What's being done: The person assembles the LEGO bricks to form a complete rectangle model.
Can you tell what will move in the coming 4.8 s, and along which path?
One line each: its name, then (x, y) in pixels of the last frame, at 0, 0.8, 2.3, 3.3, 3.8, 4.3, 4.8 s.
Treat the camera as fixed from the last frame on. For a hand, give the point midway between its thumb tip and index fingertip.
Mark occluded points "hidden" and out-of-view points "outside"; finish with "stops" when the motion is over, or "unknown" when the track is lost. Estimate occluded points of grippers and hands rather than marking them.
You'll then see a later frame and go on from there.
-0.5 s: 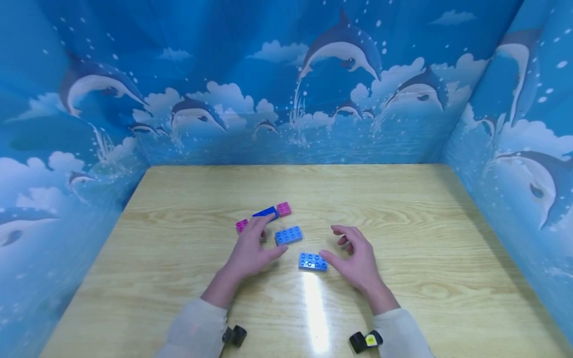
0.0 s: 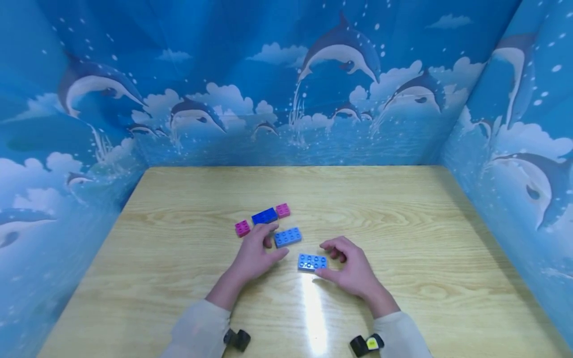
light blue 2x4 LEGO brick: (312, 263) (313, 263) (319, 252) (317, 244) stops
right hand: (317, 260) (319, 266) (326, 256) (323, 247) stops

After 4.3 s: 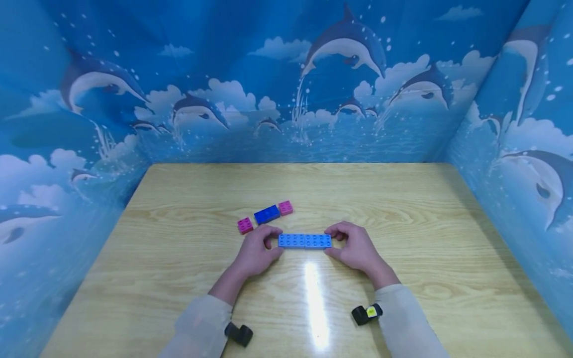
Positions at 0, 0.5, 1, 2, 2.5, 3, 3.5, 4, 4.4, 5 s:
dark blue 2x4 LEGO brick: (267, 215) (267, 215) (267, 215) (267, 215) (267, 214) (268, 215) (267, 215) (275, 216) (283, 217) (294, 225)
left hand: (281, 241) (280, 238) (270, 222) (266, 217) (263, 216) (262, 217) (262, 217) (268, 218) (276, 219) (288, 226)

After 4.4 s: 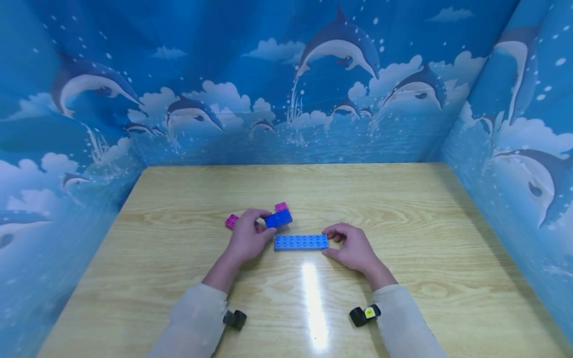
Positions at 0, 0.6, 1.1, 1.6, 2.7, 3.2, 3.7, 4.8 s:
dark blue 2x4 LEGO brick: (278, 219) (290, 226) (296, 233) (299, 237) stops
left hand: (272, 221) (284, 228) (290, 234) (293, 237) stops
right hand: (323, 244) (323, 244) (322, 244) (323, 243) (311, 236) stops

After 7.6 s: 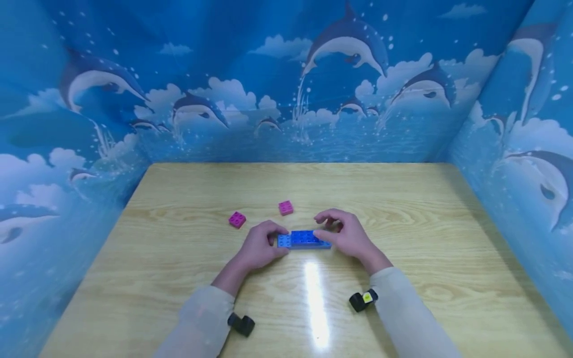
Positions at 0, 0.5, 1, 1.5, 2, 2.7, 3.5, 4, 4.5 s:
pink 2x2 LEGO brick: (286, 208) (286, 208) (286, 208) (286, 208) (286, 208) (285, 207) (293, 205) (305, 207) (318, 212)
right hand: (314, 226) (308, 216) (297, 209) (290, 207) (285, 208) (285, 208) (293, 207) (304, 208) (317, 214)

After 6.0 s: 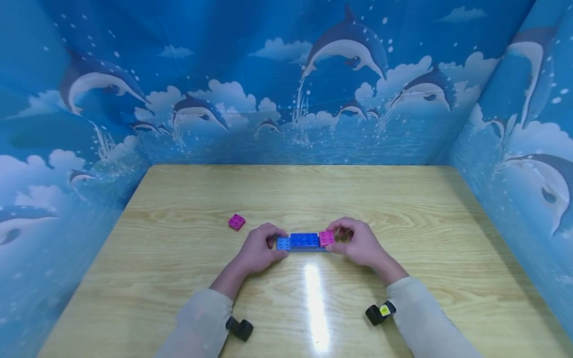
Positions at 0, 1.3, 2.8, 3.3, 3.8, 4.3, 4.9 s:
left hand: (287, 246) (287, 246) (284, 245) (277, 234) (263, 225) (247, 221) (239, 222)

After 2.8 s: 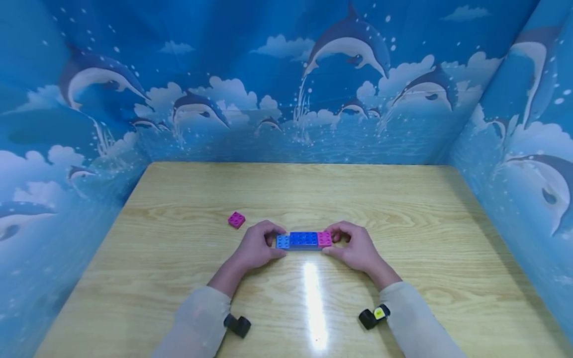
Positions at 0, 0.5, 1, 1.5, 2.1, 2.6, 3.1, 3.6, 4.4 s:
pink 2x2 LEGO brick: (236, 220) (236, 220) (236, 220) (236, 220) (237, 220) (239, 222) (239, 224) (242, 222) (259, 227)
left hand: (284, 243) (278, 233) (264, 223) (247, 219) (239, 220) (240, 221) (238, 222) (242, 223) (260, 228)

